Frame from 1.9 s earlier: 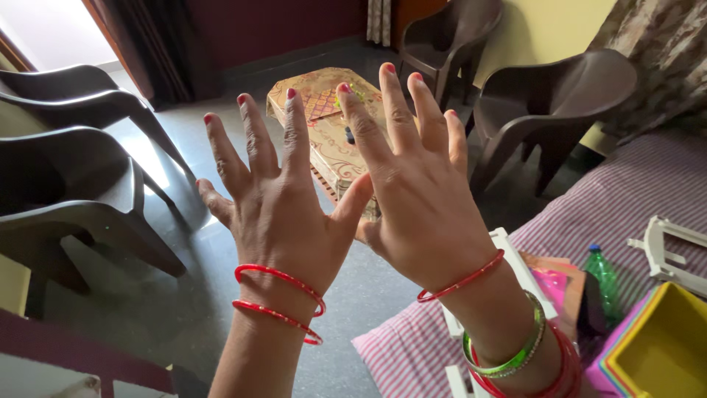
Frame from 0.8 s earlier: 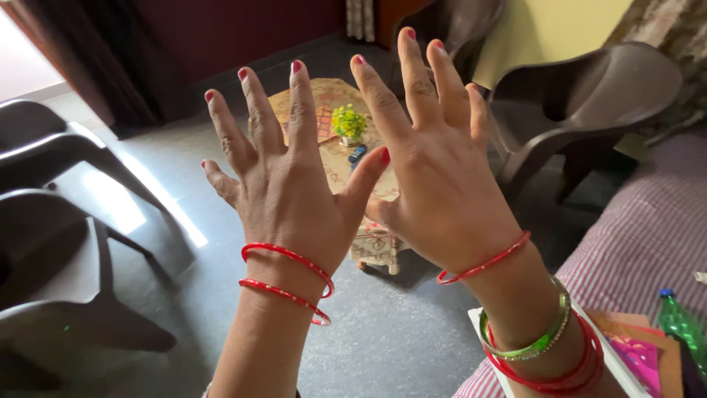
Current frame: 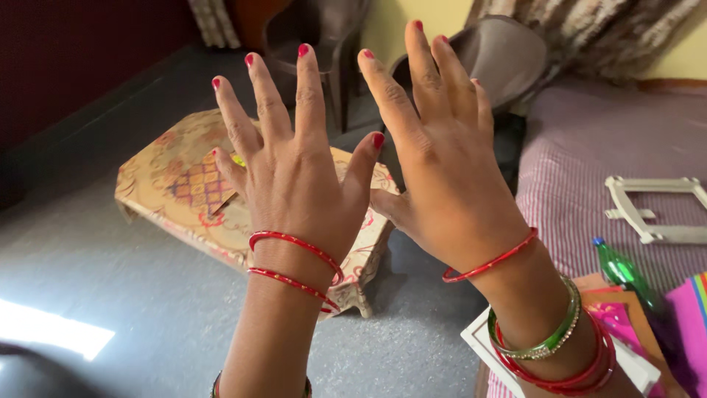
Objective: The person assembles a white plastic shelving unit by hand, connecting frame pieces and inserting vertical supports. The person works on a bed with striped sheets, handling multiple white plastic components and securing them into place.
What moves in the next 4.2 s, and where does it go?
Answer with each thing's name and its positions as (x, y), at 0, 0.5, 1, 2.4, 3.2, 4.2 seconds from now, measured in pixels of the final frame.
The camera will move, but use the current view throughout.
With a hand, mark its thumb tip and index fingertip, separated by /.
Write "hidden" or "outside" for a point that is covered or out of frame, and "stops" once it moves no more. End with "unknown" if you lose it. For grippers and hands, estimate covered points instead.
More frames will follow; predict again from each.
left hand: (377, 148)/(306, 55) (397, 93)/(357, 9) (442, 56)/outside (547, 7)/outside (592, 32)/outside (622, 97)/(645, 71)
right hand: (366, 189)/(363, 56) (383, 121)/(394, 2) (428, 68)/outside (541, 5)/outside (596, 26)/outside (622, 93)/(658, 66)

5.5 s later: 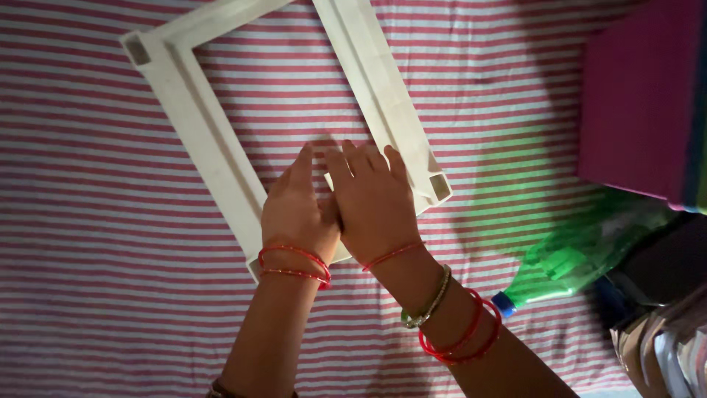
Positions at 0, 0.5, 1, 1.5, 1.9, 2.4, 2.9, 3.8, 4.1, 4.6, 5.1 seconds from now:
white plastic support tube: (330, 181) (330, 185) (325, 172) (332, 138) (427, 94) hidden hidden hidden hidden hidden hidden
left hand: (325, 199)/(322, 148) (336, 196)/(312, 164) (337, 180)/(317, 160) (343, 142)/(326, 140) (422, 86)/(375, 70) unknown
right hand: (332, 197)/(331, 151) (344, 200)/(342, 159) (336, 189)/(329, 139) (336, 166)/(335, 92) (420, 125)/outside unknown

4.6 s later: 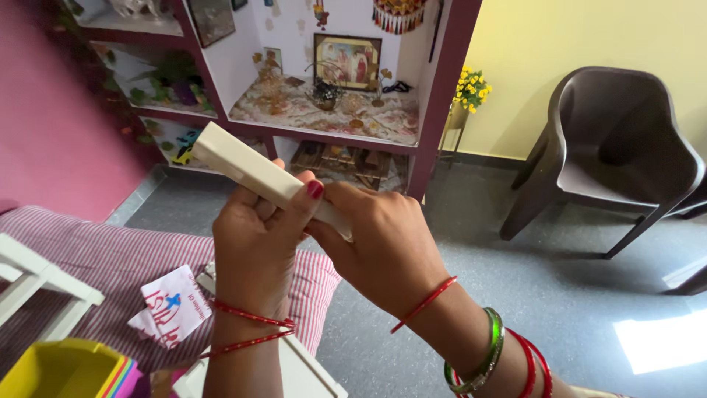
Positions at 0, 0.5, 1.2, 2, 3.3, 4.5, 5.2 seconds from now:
white plastic support tube: (274, 182) (271, 122) (246, 76) (140, 45) outside outside outside
left hand: (309, 188)/(283, 165) (299, 124)/(280, 115) (270, 80)/(266, 78) (164, 47)/(160, 49) outside outside outside
right hand: (308, 227)/(329, 211) (299, 151)/(306, 133) (278, 105)/(278, 84) (174, 63)/(168, 53) outside outside outside

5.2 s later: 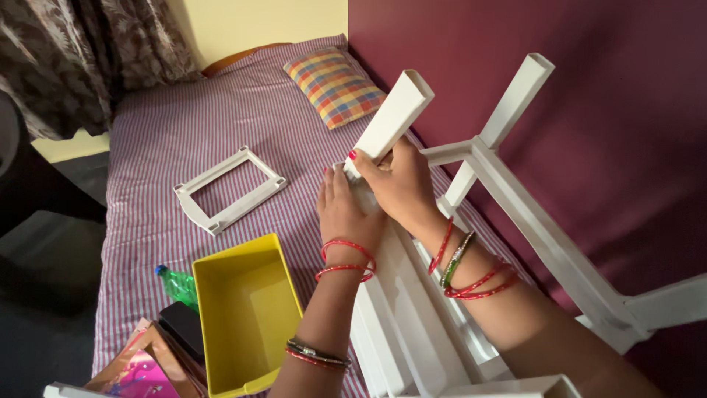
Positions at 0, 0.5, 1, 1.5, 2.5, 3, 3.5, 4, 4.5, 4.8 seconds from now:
white plastic support tube: (387, 125) (380, 118) (364, 116) (374, 113) (380, 122) (363, 120) (373, 124) (372, 124) (362, 126) (364, 125)
left hand: (385, 196)/(338, 162) (398, 194)/(336, 166) (403, 189)/(341, 161) (403, 198)/(339, 165) (409, 202)/(344, 168) (417, 200)/(349, 168) (418, 197)/(354, 169) (418, 196)/(356, 168) (401, 209)/(349, 174) (406, 197)/(342, 163)
right hand: (356, 155)/(366, 150) (353, 149)/(367, 140) (347, 151)/(366, 138) (352, 147)/(366, 133) (362, 160)/(364, 153) (350, 158)/(364, 156) (350, 159)/(365, 161) (354, 162)/(370, 164) (357, 172)/(362, 146) (357, 170)/(363, 150)

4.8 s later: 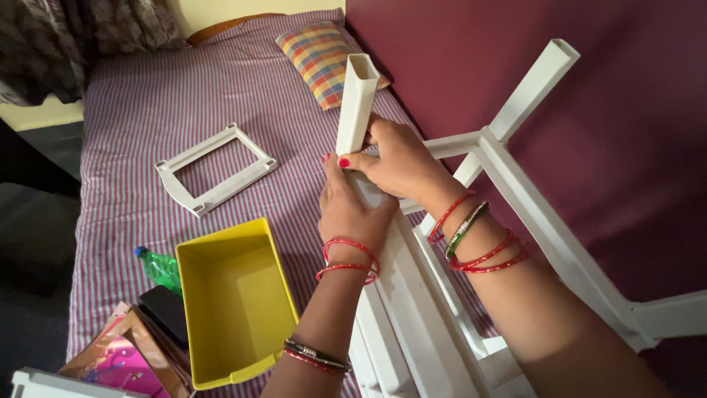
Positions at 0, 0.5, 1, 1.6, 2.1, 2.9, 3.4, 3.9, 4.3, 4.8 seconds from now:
white plastic support tube: (355, 111) (348, 106) (244, 50) (244, 50) (244, 50) (244, 50) (244, 50) hidden hidden hidden
left hand: (396, 188)/(330, 151) (396, 187)/(328, 150) (371, 145)/(321, 104) (299, 190)/(264, 99) (76, 348)/outside unknown
right hand: (345, 159)/(352, 137) (340, 158)/(343, 135) (382, 138)/(356, 102) (358, 166)/(277, 97) (155, 325)/(13, 238) unknown

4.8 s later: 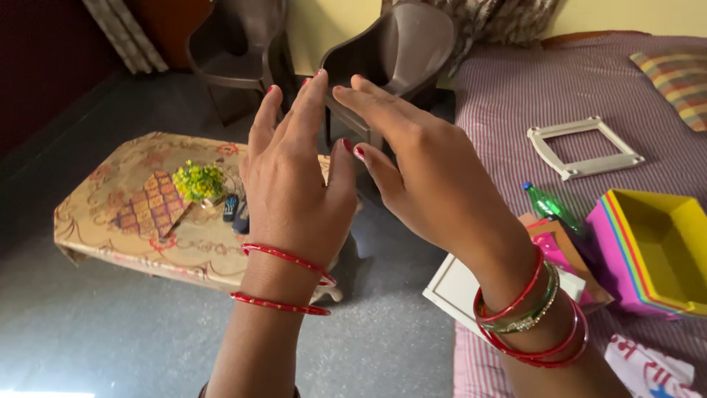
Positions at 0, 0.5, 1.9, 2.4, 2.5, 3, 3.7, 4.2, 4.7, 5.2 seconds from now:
white rectangular plastic frame: (584, 147) (584, 147) (584, 147) (584, 147) (584, 147) (584, 147) (584, 147) (584, 147) (566, 113) (565, 100)
left hand: (339, 145)/(320, 71) (334, 82)/(326, 10) (534, 4)/outside (553, 33)/outside (553, 43)/(568, 8) (543, 89)/(560, 64) (519, 150)/(534, 139) (512, 158)/(532, 148) (516, 160)/(528, 159) (535, 150)/(541, 148)
right hand: (363, 150)/(342, 86) (360, 88)/(347, 27) (530, 7)/outside (547, 34)/outside (548, 40)/(578, 2) (545, 86)/(574, 62) (529, 143)/(545, 132) (528, 152)/(541, 142) (526, 155)/(538, 148) (540, 152)/(549, 142)

